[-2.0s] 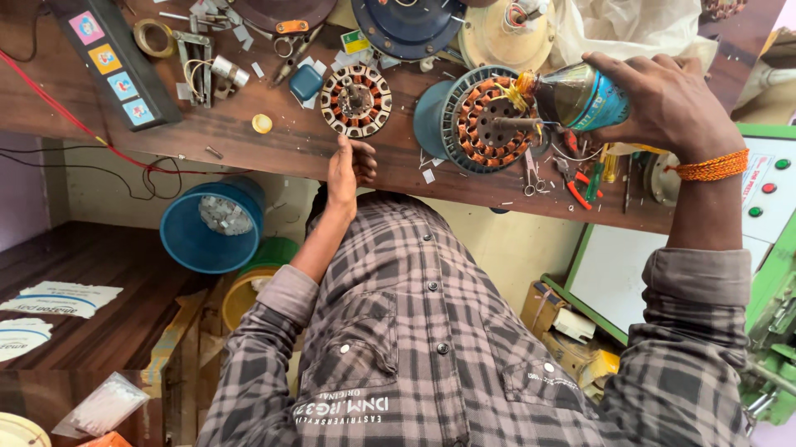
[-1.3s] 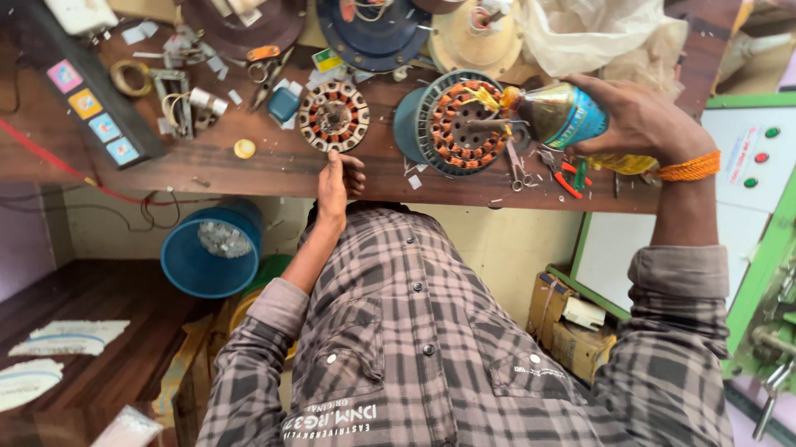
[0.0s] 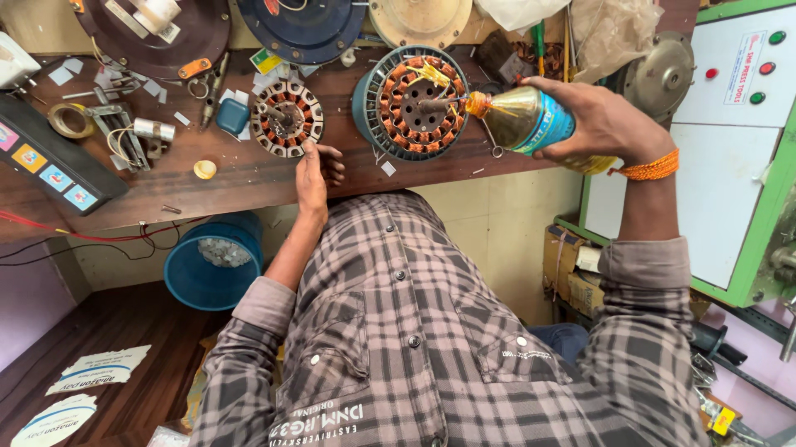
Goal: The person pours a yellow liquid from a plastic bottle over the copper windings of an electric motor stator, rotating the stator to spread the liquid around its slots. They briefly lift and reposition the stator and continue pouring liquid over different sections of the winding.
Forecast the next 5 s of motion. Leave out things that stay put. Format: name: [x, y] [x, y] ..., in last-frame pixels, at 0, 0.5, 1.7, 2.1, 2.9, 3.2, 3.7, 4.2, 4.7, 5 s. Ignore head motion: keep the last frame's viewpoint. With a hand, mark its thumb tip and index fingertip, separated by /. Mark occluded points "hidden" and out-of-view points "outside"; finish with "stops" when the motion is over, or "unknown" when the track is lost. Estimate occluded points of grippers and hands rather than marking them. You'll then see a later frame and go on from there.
plastic bottle of yellow liquid with blue label: [542, 124] [518, 63] [542, 119] [537, 143] [513, 176] [495, 181] [504, 168] [525, 143] [536, 120] [536, 103]
left hand: [305, 143]/[335, 158] [295, 149]/[328, 159] [294, 147]/[326, 159] [297, 146]/[328, 159] [292, 146]/[324, 160] [287, 146]/[321, 162] [281, 147]/[316, 161] [283, 143]/[320, 156] stops
right hand: [541, 157]/[527, 80] [534, 98]/[511, 11] [543, 146]/[523, 77] [536, 169]/[517, 100] [512, 201]/[501, 132] [500, 208]/[485, 136] [509, 197]/[502, 120] [528, 173]/[519, 98] [540, 152]/[527, 71] [542, 132]/[524, 54]

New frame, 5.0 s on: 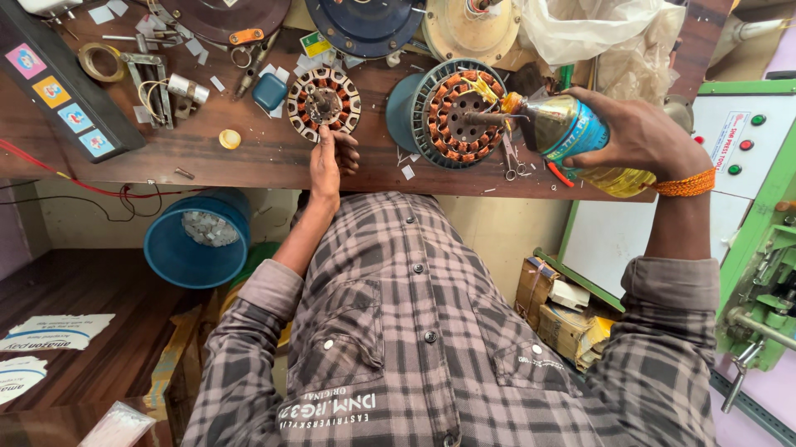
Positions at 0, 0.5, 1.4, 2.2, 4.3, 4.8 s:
plastic bottle of yellow liquid with blue label: [577, 135] [574, 109] [560, 134] [493, 193] stops
blue spool of copper wire: hidden hidden hidden hidden [605, 422] [628, 398]
left hand: [321, 129]/[351, 146] [319, 129]/[350, 146] [317, 126]/[347, 143] [378, 177]/[376, 194] [603, 378]/[595, 366] unknown
right hand: [572, 163]/[568, 90] [566, 142]/[562, 64] [554, 160]/[556, 92] unknown

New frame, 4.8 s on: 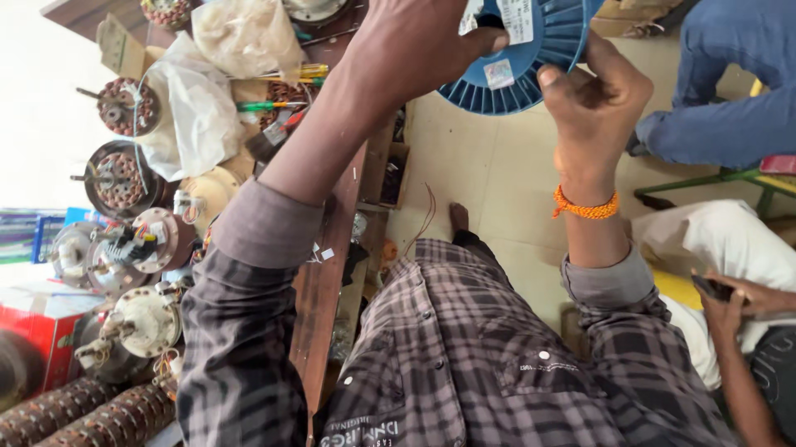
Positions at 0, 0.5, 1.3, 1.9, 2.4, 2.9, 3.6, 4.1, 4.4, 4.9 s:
blue spool of copper wire: [512, 43] [449, 100] [372, 153] [373, 153] [421, 209] [429, 145] [427, 60] [422, 116] [395, 89] [443, 70]
right hand: [545, 66]/[558, 32] [650, 36]/[625, 38] [416, 161]/[411, 163] [427, 216]/[436, 218] [471, 186]/[460, 174] [473, 146]/[473, 163] [500, 165]/[493, 158] [447, 136]/[445, 140] [445, 133]/[433, 127] [479, 98]/[461, 101]

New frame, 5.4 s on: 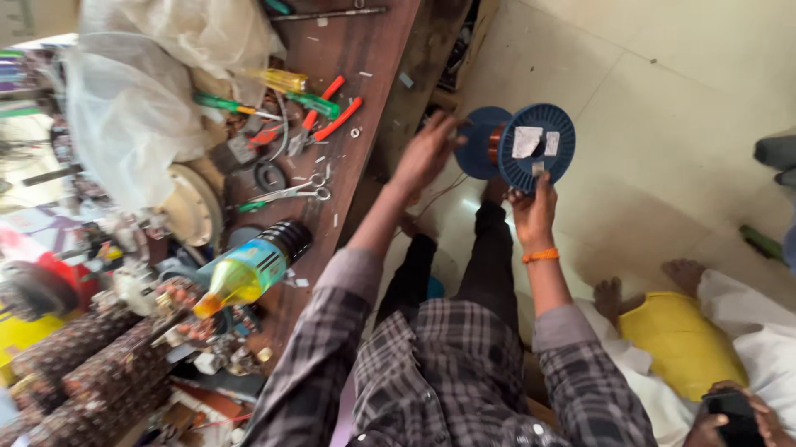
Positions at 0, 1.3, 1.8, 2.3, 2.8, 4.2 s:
large copper-wound motor stator with shaft: [174, 304] [174, 304] [174, 304] [174, 304] [174, 304] [211, 295]
blue spool of copper wire: [515, 145] [572, 123] [460, 51] hidden hidden hidden
left hand: [467, 143]/[479, 111] [442, 68]/[478, 54] [374, 138]/[392, 125] [449, 235]/[456, 222] [276, 336]/[279, 329] [114, 395]/[111, 380]
right hand: [551, 157]/[527, 157] [619, 159]/[588, 152] [468, 52]/[457, 60] [437, 79]/[426, 73] [436, 233]/[438, 229] [129, 376]/[122, 312]

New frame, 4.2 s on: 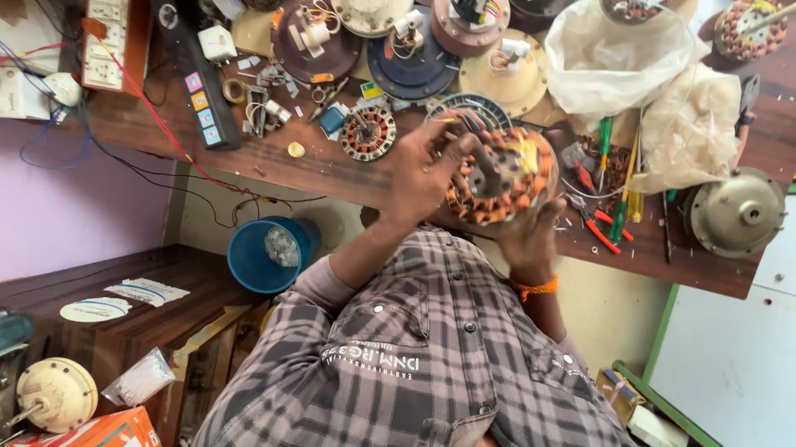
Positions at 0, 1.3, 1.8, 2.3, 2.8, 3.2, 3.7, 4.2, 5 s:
plastic bottle of yellow liquid with blue label: [510, 200] [510, 200] [510, 200] [510, 200] [510, 200] [510, 200] [510, 200] [502, 181] [500, 172]
large copper-wound motor stator with shaft: [500, 176] [505, 170] [515, 177] [566, 159] [514, 126] [474, 136] [466, 137] [454, 124] [459, 123]
left hand: [468, 140]/[476, 127] [461, 118]/[470, 114] [455, 125]/[473, 126] [475, 122]/[487, 121] [368, 143]/[374, 143] [377, 133]/[398, 141] [421, 142]/[424, 125] [459, 137]/[462, 75] [454, 162]/[478, 85]
right hand: [546, 199]/[547, 142] [560, 181]/[510, 148] [572, 195]/[532, 156] [591, 166]/[577, 116] [476, 157]/[501, 72] [448, 163]/[471, 91] [542, 238]/[579, 201] [475, 193]/[525, 164] [470, 181]/[522, 152]

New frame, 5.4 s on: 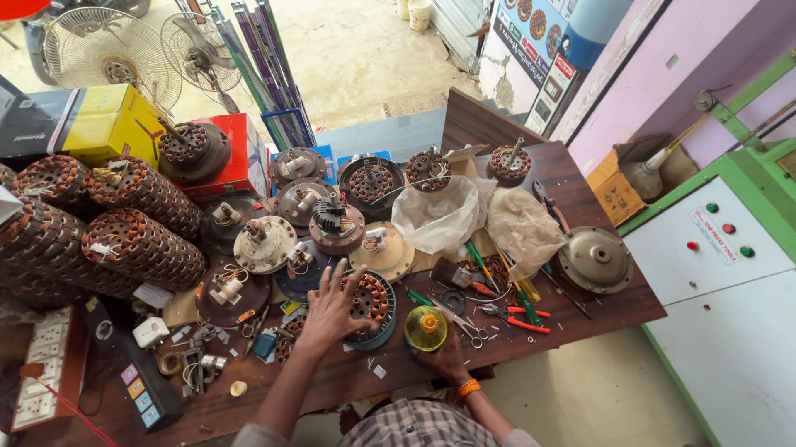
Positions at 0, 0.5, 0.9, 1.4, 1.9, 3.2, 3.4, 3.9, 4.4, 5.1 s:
plastic bottle of yellow liquid with blue label: [425, 329] [452, 334] [474, 356] [450, 353] [447, 330] [564, 353] [564, 353] [562, 348] [564, 348] [542, 351]
large copper-wound motor stator with shaft: [362, 305] [359, 308] [359, 308] [359, 308] [359, 308] [372, 327] [371, 328] [368, 329] [361, 328] [386, 319]
left hand: [373, 329]/[364, 265] [400, 350]/[408, 345] [445, 415]/[456, 330] [458, 409]/[443, 330] [376, 343]/[376, 338] [363, 308]/[362, 296] [358, 307]/[358, 295] [357, 323]/[363, 311] [350, 314]/[345, 293] [348, 319]/[359, 321]
right hand: [412, 348]/[436, 306] [435, 351]/[466, 315] [475, 395]/[485, 334] [454, 397]/[482, 334] [479, 348]/[484, 299] [600, 388]/[620, 334] [597, 385]/[618, 335] [582, 381]/[615, 341] [589, 382]/[617, 338] [556, 377]/[587, 317]

